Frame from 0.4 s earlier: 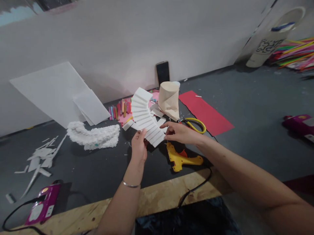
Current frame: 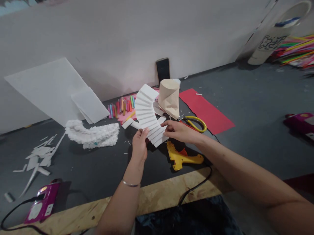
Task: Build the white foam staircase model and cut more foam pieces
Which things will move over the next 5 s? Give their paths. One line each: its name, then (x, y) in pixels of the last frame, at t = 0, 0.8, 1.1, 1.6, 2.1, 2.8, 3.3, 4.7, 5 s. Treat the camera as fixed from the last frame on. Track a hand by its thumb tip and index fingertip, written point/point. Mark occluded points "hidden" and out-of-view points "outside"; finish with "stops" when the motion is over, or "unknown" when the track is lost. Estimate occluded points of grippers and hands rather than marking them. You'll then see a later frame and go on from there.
white foam staircase model: (147, 117) (154, 118) (155, 118) (159, 119) (161, 121) (162, 123) (163, 123) (162, 126) (159, 139)
left hand: (150, 128)/(148, 127) (154, 130)/(153, 128) (155, 131)/(154, 129) (157, 132)/(156, 130) (159, 132)/(158, 131) stops
right hand: (164, 134)/(160, 128) (164, 130)/(161, 123) (163, 128)/(161, 122) (164, 125)/(161, 120) (166, 119)/(165, 119) (168, 115)/(171, 120) (171, 112)/(169, 117) (178, 105)/(172, 113) (168, 115)/(167, 123)

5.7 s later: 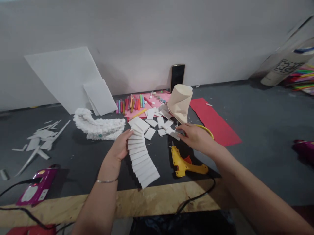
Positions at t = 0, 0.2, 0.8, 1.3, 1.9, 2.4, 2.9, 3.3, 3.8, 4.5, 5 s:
white foam staircase model: (139, 154) (141, 156) (141, 164) (142, 166) (144, 170) (144, 170) (143, 170) (143, 170) (143, 169) stops
yellow hot glue gun: (182, 164) (182, 164) (180, 164) (189, 157) (173, 136) (169, 135) (168, 135) (170, 136) (173, 140) (176, 143) (179, 145)
left hand: (135, 131)/(137, 131) (137, 134)/(139, 131) (140, 133)/(141, 135) (142, 137)/(143, 135) (146, 139)/(148, 137) (146, 139)/(149, 137) (145, 139)/(148, 137) (145, 139)/(147, 136) (144, 138)/(146, 135) stops
right hand: (178, 134)/(176, 130) (177, 137)/(176, 133) (190, 167)/(182, 154) (196, 168)/(188, 157) (163, 142)/(171, 150) (159, 141)/(174, 151) (158, 141)/(176, 152) (159, 142)/(178, 152) (162, 145)/(181, 155) (165, 150)/(184, 159) (169, 152)/(188, 161)

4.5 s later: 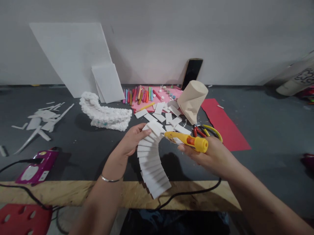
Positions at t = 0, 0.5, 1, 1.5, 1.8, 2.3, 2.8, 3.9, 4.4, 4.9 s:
white foam staircase model: (150, 161) (150, 160) (150, 161) (149, 161) (150, 161) (149, 161) (149, 161) (155, 150) stops
yellow hot glue gun: (189, 140) (192, 142) (191, 139) (193, 141) (191, 140) (187, 138) (189, 140) (190, 163) stops
small white foam rectangle: (183, 130) (183, 130) (183, 130) (183, 130) (183, 130) (183, 130) (183, 130) (183, 130) (181, 128) (184, 121)
left hand: (154, 131)/(155, 128) (154, 130)/(154, 128) (154, 131)/(154, 127) (153, 131)/(153, 128) (154, 130)/(154, 128) (154, 131)/(154, 129) (154, 131)/(154, 128) (148, 123)/(149, 124) (152, 127)/(152, 125) (152, 127)/(153, 124)
right hand: (178, 145)/(196, 157) (182, 148)/(200, 160) (180, 144)/(197, 156) (183, 146)/(198, 157) (181, 146)/(197, 158) (177, 143)/(193, 154) (179, 145)/(194, 157) (198, 170)/(191, 154) (187, 133)/(187, 131) (184, 128)/(184, 130)

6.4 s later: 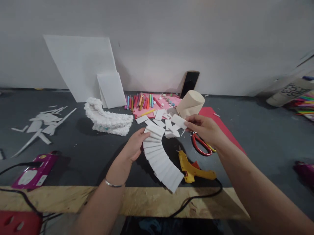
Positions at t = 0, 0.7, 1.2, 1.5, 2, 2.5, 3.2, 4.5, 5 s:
small white foam rectangle: (179, 121) (160, 125) stops
right hand: (184, 124)/(185, 124) (164, 124)/(177, 128) (161, 125)/(174, 128) (162, 125)/(174, 127) (162, 124)/(176, 127) (162, 125)/(174, 127) (162, 126)/(173, 128) (163, 125)/(175, 127) (163, 124)/(176, 127)

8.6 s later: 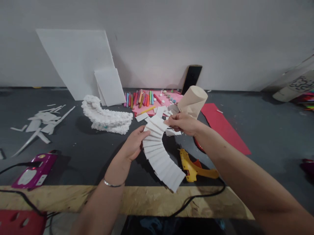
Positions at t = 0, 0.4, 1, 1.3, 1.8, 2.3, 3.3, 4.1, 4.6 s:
right hand: (164, 122)/(176, 125) (164, 122)/(176, 125) (164, 122)/(176, 125) (163, 122)/(176, 125) (163, 122)/(176, 125) (163, 122)/(176, 124) (169, 115)/(176, 124) (196, 146)/(196, 149) (162, 136)/(161, 128)

